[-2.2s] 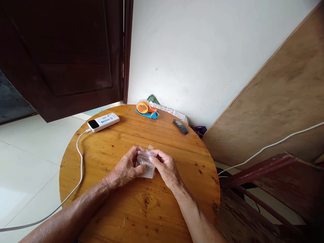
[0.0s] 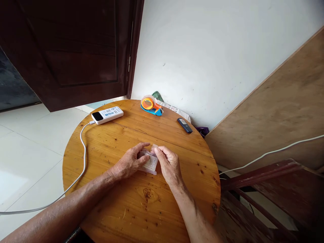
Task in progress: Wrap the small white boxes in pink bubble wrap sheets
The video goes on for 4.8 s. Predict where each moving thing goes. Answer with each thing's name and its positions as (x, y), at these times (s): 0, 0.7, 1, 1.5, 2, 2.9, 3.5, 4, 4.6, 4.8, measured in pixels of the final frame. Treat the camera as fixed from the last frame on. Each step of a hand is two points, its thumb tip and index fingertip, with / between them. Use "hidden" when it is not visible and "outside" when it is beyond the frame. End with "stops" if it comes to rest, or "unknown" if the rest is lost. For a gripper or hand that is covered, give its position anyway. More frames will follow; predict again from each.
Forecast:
left hand: (148, 156)/(149, 145) (147, 154)/(148, 147) (148, 153)/(148, 147) (146, 164)/(150, 154) stops
right hand: (156, 148)/(152, 154) (154, 151)/(150, 153) (155, 151)/(151, 152) (156, 149)/(152, 152) (155, 153)/(152, 156) (162, 154)/(156, 152) (162, 152)/(156, 147) (160, 154)/(154, 153) (155, 159)/(150, 161) (162, 154)/(156, 154)

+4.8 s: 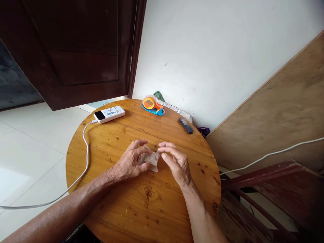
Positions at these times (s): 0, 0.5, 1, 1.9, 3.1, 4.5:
left hand: (149, 164)/(152, 154) (140, 158)/(148, 146) (147, 164)/(149, 142) (149, 164)/(153, 152) (149, 161)/(151, 148) (150, 162)/(154, 150)
right hand: (163, 154)/(158, 153) (162, 159)/(158, 152) (156, 164)/(151, 154) (156, 156)/(153, 156) (159, 149)/(156, 151) (156, 155)/(152, 156)

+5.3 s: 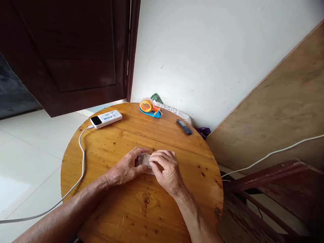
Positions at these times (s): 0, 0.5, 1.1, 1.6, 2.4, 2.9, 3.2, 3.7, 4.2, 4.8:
pink bubble wrap sheet: (145, 163) (146, 163) (148, 165) (152, 169) (145, 179) (141, 185) (150, 169) (150, 168) (152, 171) (149, 162)
small white box: hidden hidden hidden hidden hidden hidden (141, 183) (139, 179) (139, 180) (147, 171)
left hand: (148, 166)/(149, 152) (147, 166)/(149, 151) (146, 172)/(150, 148) (149, 176)/(153, 149) (148, 167)/(153, 160) (149, 162)/(156, 152) (138, 148)/(145, 143) (145, 157)/(136, 148) (149, 159)/(145, 160) (134, 143)/(128, 134)
right hand: (153, 160)/(150, 163) (154, 158)/(150, 163) (158, 155)/(156, 156) (171, 146)/(170, 148) (159, 153)/(161, 142) (149, 158)/(152, 156) (169, 147)/(168, 152) (168, 147)/(168, 152) (169, 147)/(167, 149) (177, 143)/(177, 142)

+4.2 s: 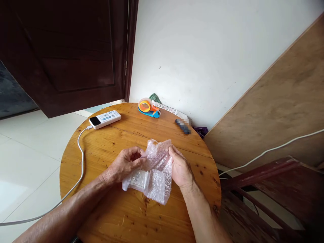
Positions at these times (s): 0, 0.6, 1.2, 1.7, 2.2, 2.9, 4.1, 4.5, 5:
pink bubble wrap sheet: (152, 171) (148, 162) (148, 162) (149, 178) (149, 179) (151, 177) (148, 171) (148, 170) (145, 171)
small white box: (139, 180) (147, 171) (147, 171) (147, 171) (147, 171) (197, 174) stops
left hand: (148, 159)/(144, 160) (133, 144)/(127, 134) (138, 153)/(140, 149) (137, 176)/(133, 183) (134, 189)/(144, 161) (136, 206)/(146, 171) (139, 194)/(149, 166) (139, 198)/(146, 165) (150, 207)/(155, 172)
right hand: (168, 147)/(166, 148) (176, 143)/(176, 142) (161, 158)/(158, 154) (156, 222)/(147, 221) (151, 181)/(150, 157) (194, 178)/(199, 165) (150, 176)/(155, 159) (156, 172)/(155, 159) (160, 172)/(156, 159)

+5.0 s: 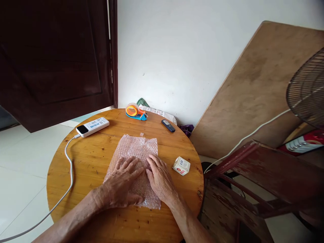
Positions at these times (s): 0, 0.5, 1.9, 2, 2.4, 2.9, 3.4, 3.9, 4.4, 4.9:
pink bubble wrap sheet: (137, 169) (137, 169) (137, 169) (137, 169) (137, 169) (137, 169) (137, 169) (136, 170) (137, 156) (138, 155)
small white box: (181, 166) (181, 166) (147, 153) (145, 154) (137, 163) stops
left hand: (142, 202)/(144, 169) (140, 199)/(143, 172) (142, 201)/(149, 174) (135, 182)/(141, 166) (124, 173)/(132, 155) (124, 172)/(131, 156) (120, 171)/(129, 158) (118, 191)/(120, 197) (126, 158)/(128, 161) (132, 160)/(131, 161)
right hand: (149, 169)/(145, 158) (150, 167)/(146, 158) (147, 151)/(147, 150) (146, 153)/(147, 149) (138, 171)/(134, 156) (140, 171)/(135, 159) (138, 171)/(134, 158) (133, 171)/(134, 153) (141, 166)/(142, 155) (142, 160)/(144, 163)

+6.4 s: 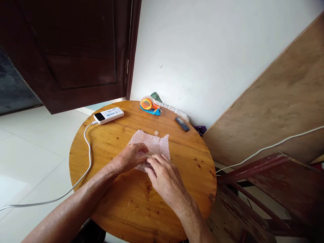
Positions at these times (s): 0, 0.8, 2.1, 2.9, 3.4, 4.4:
pink bubble wrap sheet: (149, 148) (142, 147) (157, 156) (154, 154) (152, 151) (153, 153)
left hand: (146, 156)/(147, 155) (126, 156)/(125, 153) (145, 161)/(148, 163) (147, 161)/(149, 160) (148, 161)/(150, 164) (144, 165)/(157, 160)
right hand: (147, 167)/(143, 167) (141, 166)/(142, 164) (169, 167)/(171, 159) (158, 160)/(161, 149) (153, 158)/(152, 149) (165, 154)/(164, 146)

